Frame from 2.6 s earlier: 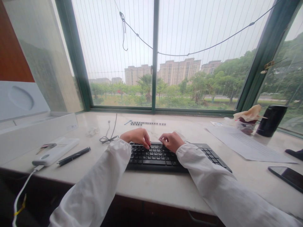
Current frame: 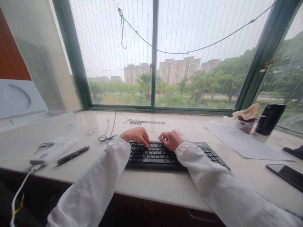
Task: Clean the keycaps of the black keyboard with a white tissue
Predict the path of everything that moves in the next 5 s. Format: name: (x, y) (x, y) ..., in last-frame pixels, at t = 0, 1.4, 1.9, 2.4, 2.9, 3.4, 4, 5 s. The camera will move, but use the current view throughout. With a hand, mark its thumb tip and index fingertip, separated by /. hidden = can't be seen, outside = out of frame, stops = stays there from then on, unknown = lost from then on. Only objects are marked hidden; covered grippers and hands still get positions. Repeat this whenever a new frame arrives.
left hand: (149, 148)/(149, 145) (148, 143)/(149, 142) (148, 142)/(149, 142) (149, 142)/(150, 141) (149, 142)/(150, 141) (148, 140)/(149, 140) (150, 144)/(149, 142) (149, 145)/(150, 144)

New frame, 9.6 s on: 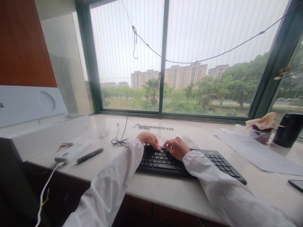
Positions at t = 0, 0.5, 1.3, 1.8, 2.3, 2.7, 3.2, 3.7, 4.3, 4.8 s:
left hand: (161, 153)/(154, 147) (161, 153)/(156, 148) (160, 152)/(159, 149) stops

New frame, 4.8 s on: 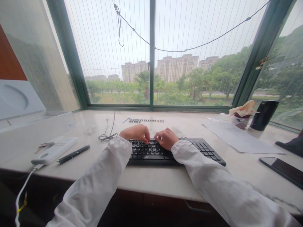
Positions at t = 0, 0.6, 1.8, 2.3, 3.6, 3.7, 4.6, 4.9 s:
right hand: (155, 138)/(155, 140) (156, 138)/(155, 140) (156, 138)/(155, 140) (156, 138)/(155, 140) (155, 138)/(154, 140) (154, 139)/(153, 141) (149, 141)/(149, 142) (148, 141)/(148, 142)

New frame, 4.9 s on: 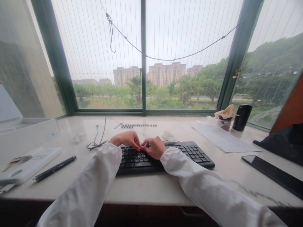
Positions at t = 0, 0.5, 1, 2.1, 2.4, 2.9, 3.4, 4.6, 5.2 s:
left hand: (140, 151)/(139, 148) (140, 152)/(140, 148) (141, 150)/(140, 149) (140, 150)/(140, 148) (140, 150)/(140, 148) (139, 151)/(141, 149) (140, 149)/(139, 147) (120, 131)/(123, 129) (132, 128)/(133, 126)
right hand: (141, 148)/(141, 148) (141, 150)/(141, 149) (142, 148)/(142, 149) (141, 149)/(142, 150) (141, 149)/(143, 150) (143, 150)/(143, 150) (145, 144)/(145, 145) (164, 134)/(168, 135) (165, 130)/(166, 132)

